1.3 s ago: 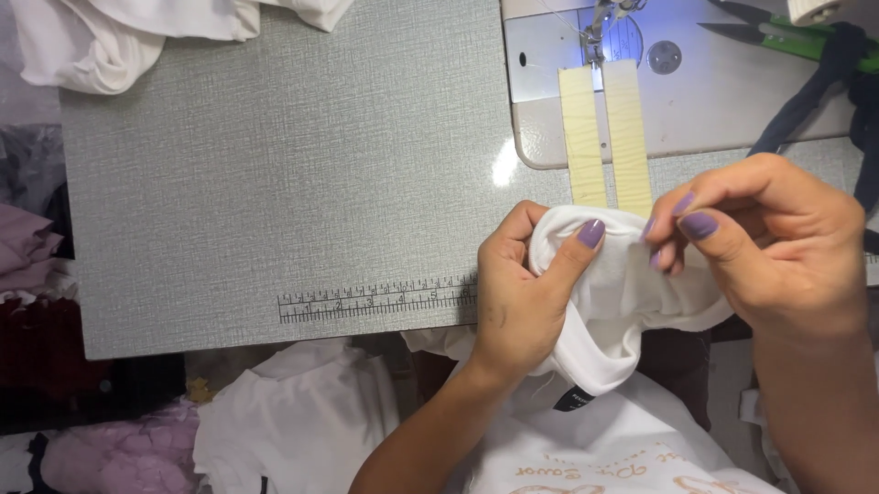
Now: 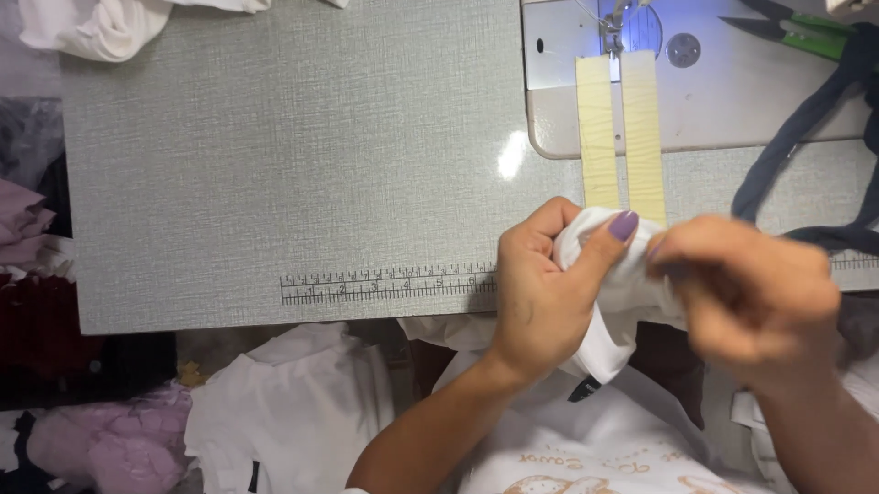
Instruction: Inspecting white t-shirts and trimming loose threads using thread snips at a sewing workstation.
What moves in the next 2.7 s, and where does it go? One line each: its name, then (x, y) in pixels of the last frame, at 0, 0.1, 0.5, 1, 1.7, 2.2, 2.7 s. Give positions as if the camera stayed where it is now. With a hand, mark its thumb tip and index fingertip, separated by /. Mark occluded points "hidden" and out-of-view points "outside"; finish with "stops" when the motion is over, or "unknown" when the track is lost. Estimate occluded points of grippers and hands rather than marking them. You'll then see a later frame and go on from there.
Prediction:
white t-shirt: (625, 288) (633, 279) (622, 275) (619, 276) (623, 276) (617, 270) (608, 272)
green thread snips with dark fabric loop: (813, 37) (813, 37) (813, 37) (813, 37) (805, 53) (812, 192) (710, 256)
left hand: (626, 224)/(600, 263) (618, 221)/(592, 259) (602, 207)/(574, 245) (598, 209)/(577, 242) (581, 213)/(572, 240) (578, 213)/(564, 241) (578, 217)/(563, 251)
right hand: (699, 236)/(680, 238) (732, 199)/(715, 204) (733, 364)/(690, 370) (670, 225)/(652, 178) (778, 97)/(778, 59) (810, 145)/(785, 121) (678, 276)/(689, 205)

